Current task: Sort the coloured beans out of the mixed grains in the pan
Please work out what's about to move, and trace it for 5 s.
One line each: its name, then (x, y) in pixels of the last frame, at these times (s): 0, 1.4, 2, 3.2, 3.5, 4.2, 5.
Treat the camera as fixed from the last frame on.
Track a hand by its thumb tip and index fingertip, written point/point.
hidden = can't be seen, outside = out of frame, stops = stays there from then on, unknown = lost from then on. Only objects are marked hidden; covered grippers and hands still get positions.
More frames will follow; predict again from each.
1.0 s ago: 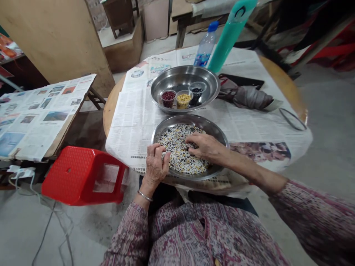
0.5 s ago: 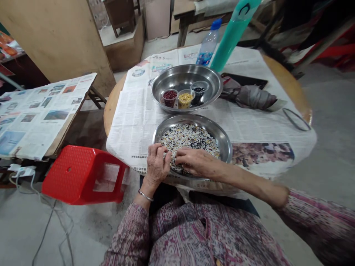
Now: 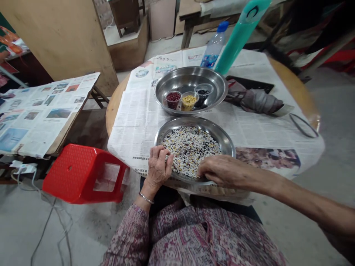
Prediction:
left hand: (171, 156)/(172, 155) (170, 156)/(171, 156) (170, 156)/(171, 156) (171, 157)/(172, 156) (172, 158)/(173, 156) (170, 156)/(172, 156) (180, 133)/(174, 124)
right hand: (206, 173)/(202, 179) (174, 162)/(170, 165) (189, 159)/(183, 154) (172, 148)/(169, 145) (179, 168)/(174, 166) (208, 151)/(203, 150) (215, 154)/(212, 147)

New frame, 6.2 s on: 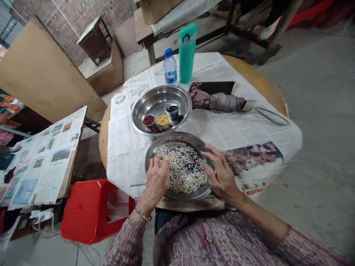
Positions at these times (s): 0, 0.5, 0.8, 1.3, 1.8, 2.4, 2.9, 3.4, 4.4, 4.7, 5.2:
left hand: (165, 169)/(170, 165) (194, 171)/(197, 172) (167, 164)/(173, 166) (183, 165)/(188, 162) (166, 176)/(178, 168) (177, 154)/(173, 146) (188, 173)/(190, 172) (162, 179)/(167, 181) (160, 179)/(164, 184) stops

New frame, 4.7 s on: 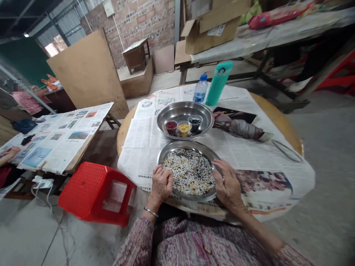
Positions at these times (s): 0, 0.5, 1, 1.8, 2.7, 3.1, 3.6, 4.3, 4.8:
left hand: (169, 174)/(172, 180) (170, 175)/(173, 180) (170, 174)/(172, 180) (170, 175)/(173, 180) (170, 175)/(172, 172) (170, 174)/(171, 170) stops
right hand: (215, 172)/(210, 164) (215, 173)/(211, 165) (215, 172)/(211, 164) (194, 190)/(197, 197) (177, 180)/(171, 175) (189, 163)/(187, 164) (174, 175)/(171, 175) (180, 188)/(177, 190) (172, 163)/(170, 161)

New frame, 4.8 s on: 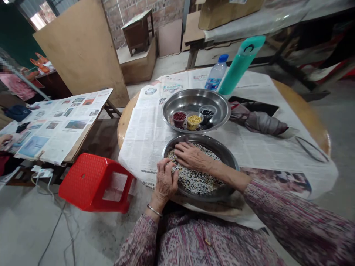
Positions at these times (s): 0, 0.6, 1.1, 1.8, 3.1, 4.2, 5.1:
left hand: (176, 171)/(177, 165) (176, 171)/(178, 166) (176, 171)/(178, 165) (176, 171)/(178, 166) (189, 158)/(194, 159) (197, 179)/(194, 159) (189, 180)/(192, 163)
right hand: (177, 158)/(175, 155) (200, 187)/(198, 192) (175, 168)/(169, 163) (182, 172)/(172, 171) (216, 178)/(212, 179) (219, 176)/(214, 175) (219, 175)/(214, 176)

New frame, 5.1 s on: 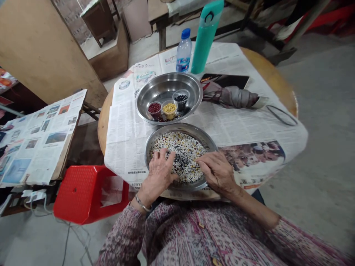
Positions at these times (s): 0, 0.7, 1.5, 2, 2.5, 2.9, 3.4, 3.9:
left hand: (175, 173)/(175, 155) (166, 146)/(171, 145) (173, 160)/(178, 161) (180, 152)/(178, 142) (183, 171)/(187, 169) (168, 155)/(170, 147) (187, 151)/(194, 151) (188, 152)/(188, 138)

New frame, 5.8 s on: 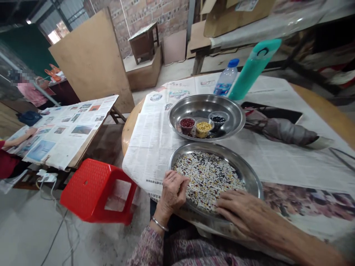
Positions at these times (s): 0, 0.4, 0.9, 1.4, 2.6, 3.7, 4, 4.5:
right hand: (215, 200)/(218, 206) (186, 181)/(178, 172) (202, 166)/(201, 164) (184, 184)/(179, 182) (183, 166)/(181, 159) (195, 172)/(192, 170) (211, 188)/(205, 192) (204, 172)/(200, 170)

